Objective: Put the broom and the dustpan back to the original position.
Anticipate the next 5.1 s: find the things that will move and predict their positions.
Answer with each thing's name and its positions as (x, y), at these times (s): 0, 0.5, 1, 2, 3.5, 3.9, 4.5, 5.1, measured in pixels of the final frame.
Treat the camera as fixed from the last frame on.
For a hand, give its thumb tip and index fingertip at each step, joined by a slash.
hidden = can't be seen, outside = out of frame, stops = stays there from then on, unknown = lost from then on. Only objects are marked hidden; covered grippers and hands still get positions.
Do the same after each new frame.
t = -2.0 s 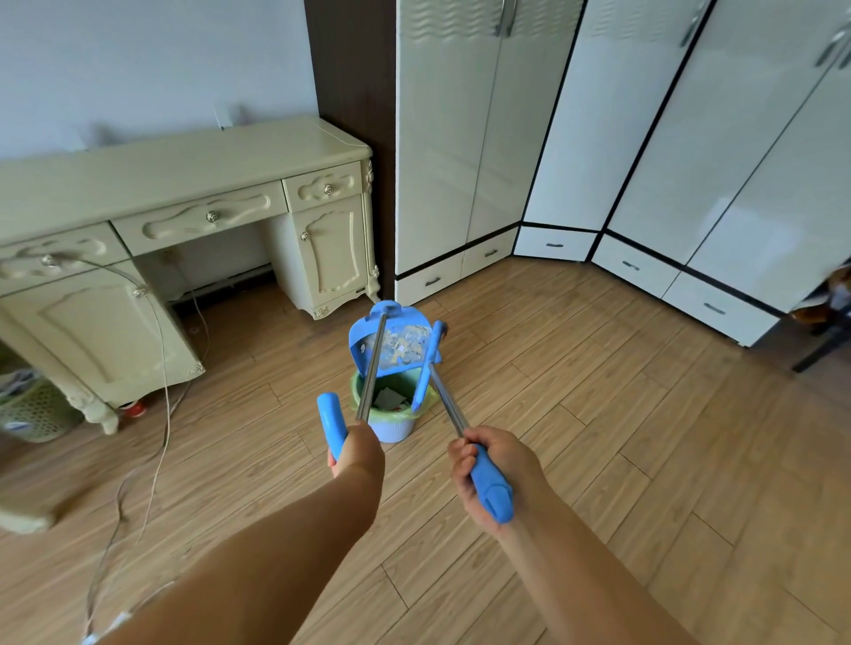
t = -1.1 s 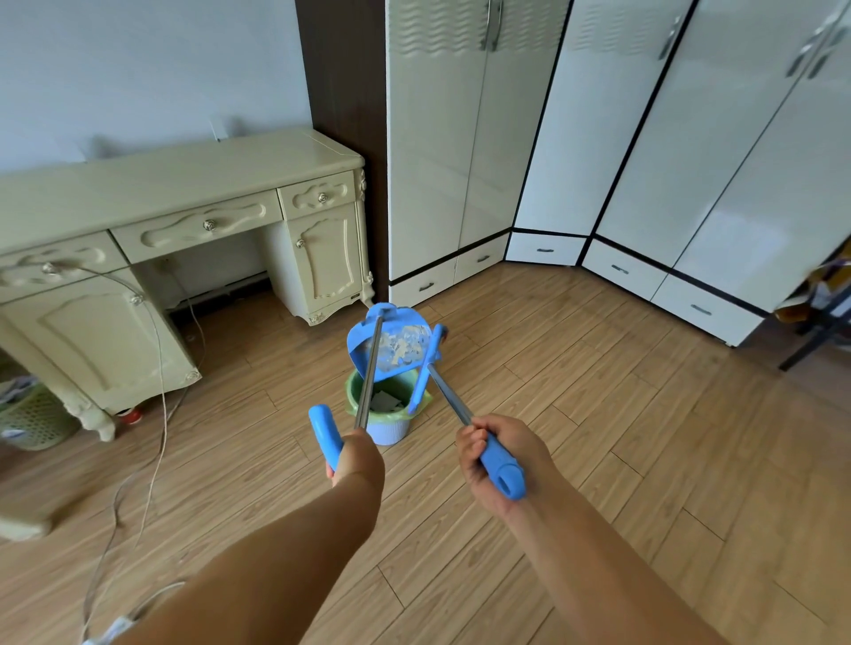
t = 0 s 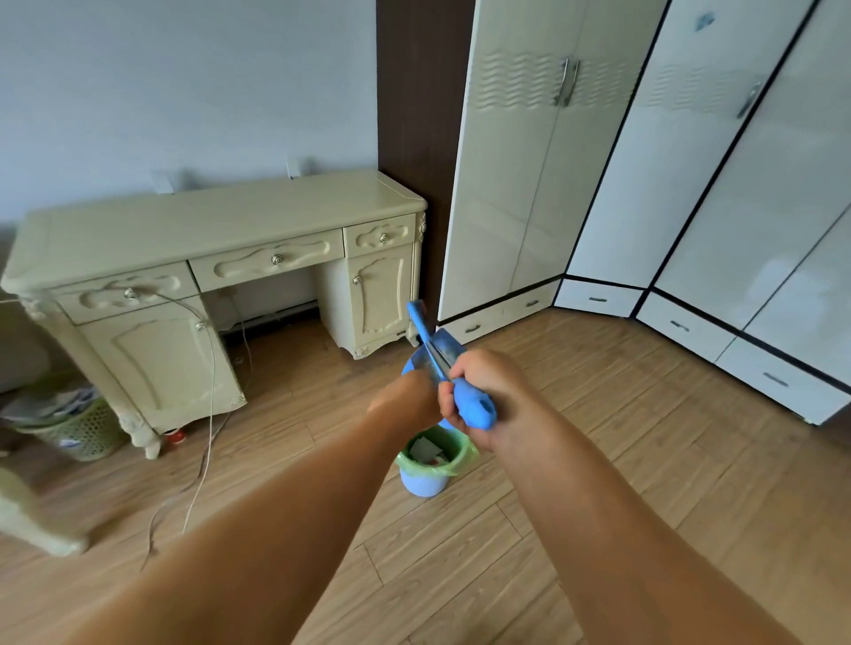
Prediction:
blue long-handled dustpan: (428, 359) (473, 371) (509, 381) (478, 440) hidden hidden (457, 440) (458, 459)
blue broom with metal pole: (439, 362) (487, 345) (517, 334) (518, 372) (477, 386) (471, 385) (458, 398) (462, 397)

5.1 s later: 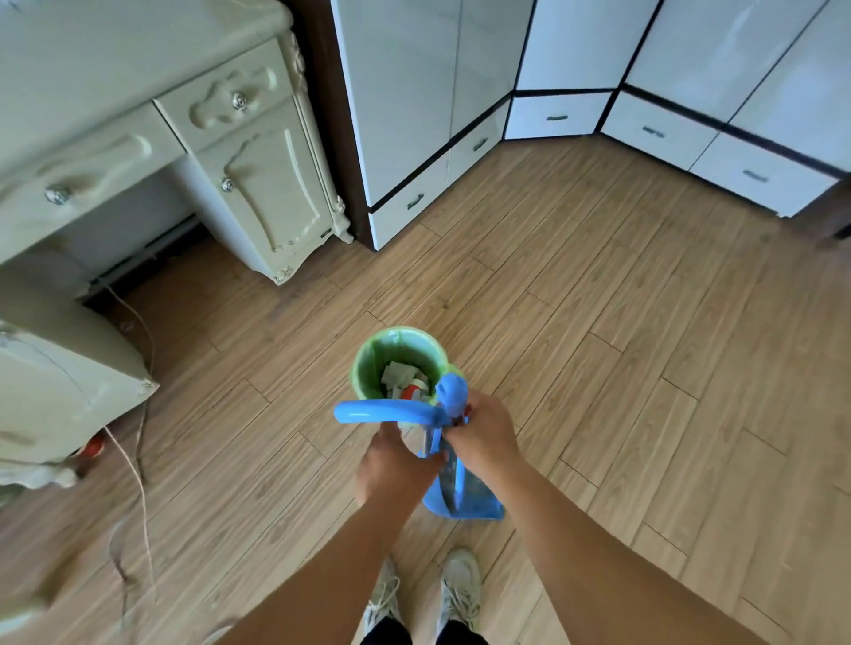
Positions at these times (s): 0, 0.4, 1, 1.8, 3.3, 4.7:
blue long-handled dustpan: (465, 495) (418, 501) (392, 480) (409, 464) (846, 282) outside
blue broom with metal pole: (449, 406) (388, 400) (365, 408) (369, 391) outside outside
trash can with green liner: (402, 372) (402, 372) (402, 372) (404, 378) (780, 226) outside
left hand: (443, 450)/(413, 429) (411, 436)/(397, 415) (388, 421)/(360, 394) (402, 410)/(367, 403) outside/(843, 143) outside
right hand: (450, 426)/(445, 428) (395, 429)/(378, 432) (403, 417)/(397, 401) (416, 403)/(419, 408) (778, 270)/(776, 276) outside

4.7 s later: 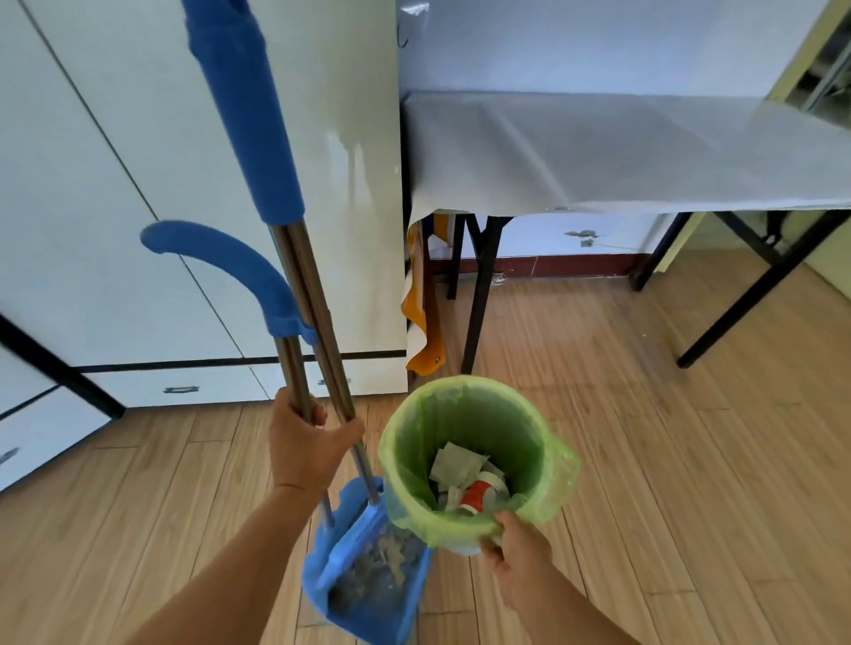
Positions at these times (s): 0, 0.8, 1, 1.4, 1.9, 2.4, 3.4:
blue long-handled dustpan: (368, 572) (351, 445) (340, 460) (335, 465) (328, 474) (317, 455) (325, 460)
blue broom with metal pole: (316, 319) (328, 294) (325, 297) (309, 293) (276, 308) (266, 304) (287, 309)
trash can with green liner: (471, 461) (444, 435) (431, 435) (432, 430) (426, 429) (423, 427) (420, 426)
left hand: (362, 419)/(320, 410) (345, 332)/(347, 317) (340, 331)/(343, 321) (332, 317)/(323, 307) (306, 336)/(290, 327) (287, 316)/(277, 317) (308, 344)/(304, 335)
right hand: (490, 514)/(492, 518) (463, 459)/(463, 468) (451, 460)/(451, 466) (452, 456)/(455, 457) (439, 453)/(445, 453) stops

